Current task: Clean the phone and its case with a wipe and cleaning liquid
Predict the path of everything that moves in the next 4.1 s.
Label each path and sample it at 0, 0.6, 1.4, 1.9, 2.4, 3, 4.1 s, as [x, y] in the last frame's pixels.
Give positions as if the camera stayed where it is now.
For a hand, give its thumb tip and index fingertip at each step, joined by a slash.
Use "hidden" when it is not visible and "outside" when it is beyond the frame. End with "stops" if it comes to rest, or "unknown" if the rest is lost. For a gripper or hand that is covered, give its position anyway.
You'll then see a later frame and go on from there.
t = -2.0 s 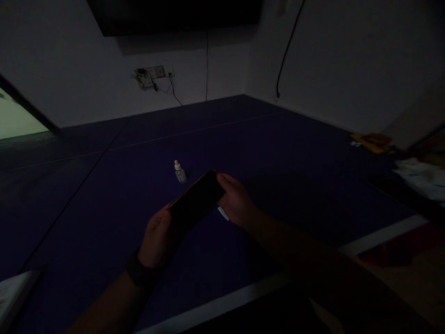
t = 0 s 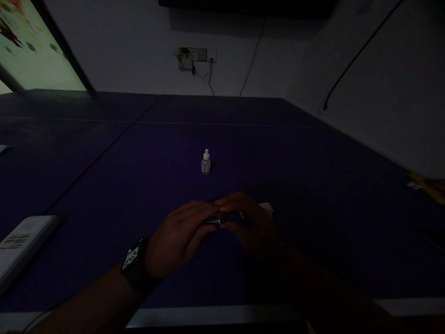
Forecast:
blue smartphone: [222, 216] [221, 204] [224, 219] [229, 208] [223, 206] [217, 208] [216, 207]
patterned phone case: [221, 218] [219, 205] [223, 220] [229, 208] [221, 207] [216, 209] [214, 209]
left hand: [214, 227]/[230, 212] [209, 218]/[214, 202] [216, 227]/[223, 216] [217, 223]/[221, 203] [209, 214]/[209, 198] [202, 214]/[209, 202] [198, 213]/[207, 204]
right hand: [221, 223]/[220, 214] [238, 201]/[240, 195] [223, 220]/[221, 218] [247, 207]/[246, 203] [237, 206]/[228, 203] [224, 213]/[220, 195] [226, 205]/[213, 198]

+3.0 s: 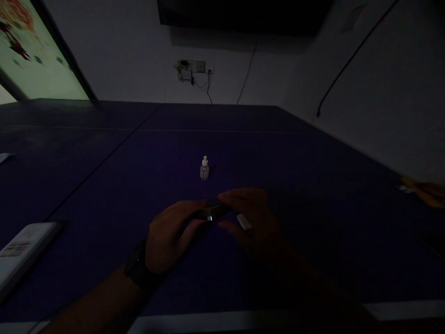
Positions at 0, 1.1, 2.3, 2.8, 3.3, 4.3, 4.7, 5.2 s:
blue smartphone: [216, 212] [215, 212] [206, 209] [207, 202] [213, 214] [210, 218] stops
patterned phone case: [214, 213] [213, 214] [205, 208] [207, 202] [213, 214] [209, 218] stops
left hand: [201, 219]/[208, 206] [197, 218]/[206, 209] [178, 186]/[195, 178] [181, 195]/[197, 180] [203, 201]/[204, 188] [203, 207]/[208, 212] [200, 201]/[206, 208] [200, 201]/[204, 210]
right hand: [223, 217]/[218, 199] [224, 209]/[212, 203] [204, 229]/[212, 203] [218, 214]/[216, 188] [214, 214]/[204, 203] [219, 206]/[213, 199] [221, 206]/[218, 196] [221, 205]/[218, 198]

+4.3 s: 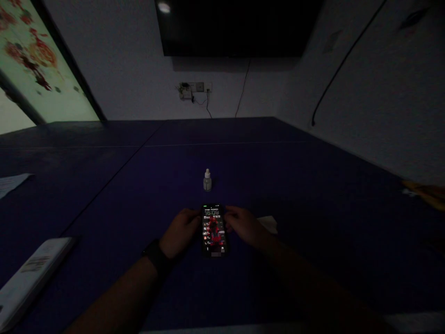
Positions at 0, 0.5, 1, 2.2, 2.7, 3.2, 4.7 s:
white wipe: [267, 225] [267, 225] [267, 225] [267, 225] [267, 225] [260, 232] [229, 192]
left hand: [207, 219]/[213, 223] [204, 213]/[211, 220] [204, 213]/[209, 221] [178, 203]/[177, 192] [178, 202]/[177, 190] [180, 201]/[178, 190] [185, 199]/[185, 193]
right hand: [223, 217]/[216, 210] [225, 217]/[222, 208] [225, 216]/[221, 209] [236, 204]/[236, 193] [256, 192]/[252, 191] [248, 220]/[250, 218] [241, 185]/[246, 178]

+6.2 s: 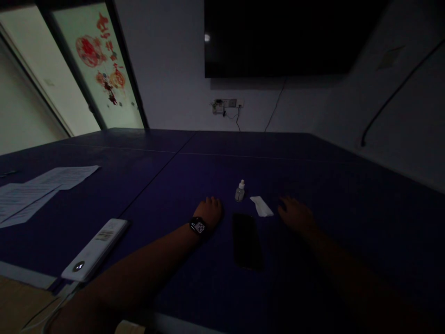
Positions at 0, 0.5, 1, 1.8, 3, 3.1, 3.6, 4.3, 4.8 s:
blue smartphone: [247, 241] [247, 238] [248, 240] [245, 238] [252, 236] [257, 236] [248, 244] [247, 222] [246, 218]
patterned phone case: [247, 242] [247, 239] [248, 241] [245, 239] [251, 236] [256, 237] [246, 245] [247, 222] [246, 218]
left hand: [217, 208]/[217, 205] [219, 210]/[220, 203] [219, 210]/[220, 203] [220, 210]/[220, 204] [219, 209]/[219, 204] [219, 209]/[219, 205] [233, 220]/[236, 215] [234, 207]/[240, 214] [236, 212]/[241, 214]
right hand: [280, 205]/[280, 200] [241, 229]/[245, 214] [239, 233]/[248, 222] [236, 230]/[242, 212] [244, 213]/[247, 215] [249, 209]/[249, 213] [249, 217]/[252, 218] [255, 207]/[248, 214] [252, 214]/[243, 218]

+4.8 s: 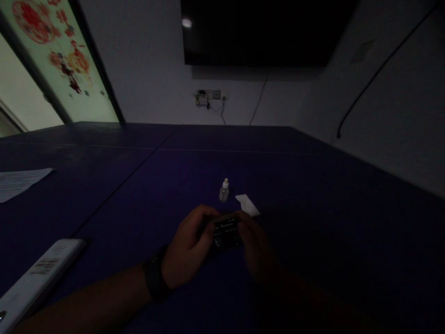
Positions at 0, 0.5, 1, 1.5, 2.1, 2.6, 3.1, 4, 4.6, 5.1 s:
blue smartphone: [227, 232] [223, 240] [228, 256] [229, 257] [233, 254] [235, 250] [234, 251] [228, 229] [227, 254] [229, 262]
patterned phone case: [227, 231] [223, 240] [228, 257] [229, 258] [233, 254] [235, 250] [234, 253] [228, 227] [227, 253] [229, 261]
left hand: [216, 223]/[222, 223] [225, 241]/[228, 241] [229, 261]/[227, 265] [228, 261]/[226, 269] [232, 260]/[231, 262] [234, 256]/[226, 264] [238, 247]/[223, 256] [220, 230]/[228, 229] [227, 259]/[230, 261] [229, 264]/[229, 267]
right hand: [236, 221]/[225, 225] [231, 241]/[224, 248] [232, 258]/[229, 267] [234, 259]/[229, 268] [239, 260]/[229, 257] [246, 259]/[236, 260] [244, 248]/[237, 255] [235, 230]/[228, 224] [230, 257]/[224, 260] [231, 263]/[227, 269]

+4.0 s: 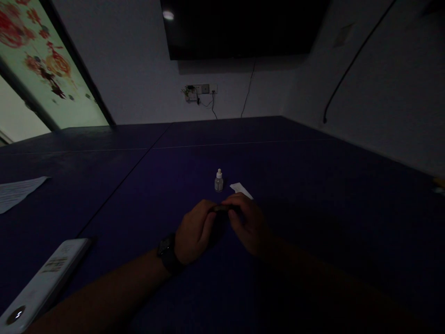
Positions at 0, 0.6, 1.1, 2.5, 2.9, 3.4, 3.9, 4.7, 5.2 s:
blue smartphone: [222, 212] [222, 232] [225, 239] [225, 213] [222, 208] [214, 229] [214, 228] [227, 234] [228, 228]
patterned phone case: [222, 210] [222, 231] [225, 238] [225, 214] [220, 210] [212, 230] [212, 230] [209, 236] [204, 231]
left hand: [215, 213]/[223, 212] [222, 235]/[226, 239] [224, 239]/[225, 244] [216, 211]/[222, 205] [220, 216]/[222, 194] [225, 209]/[223, 221] [220, 208]/[226, 219] [222, 209]/[219, 223] [211, 200]/[210, 204]
right hand: [229, 212]/[221, 207] [225, 235]/[220, 238] [226, 240]/[223, 244] [234, 202]/[232, 204] [215, 227]/[225, 193] [208, 250]/[217, 203] [205, 250]/[217, 207] [217, 245]/[227, 215] [212, 249]/[223, 201]

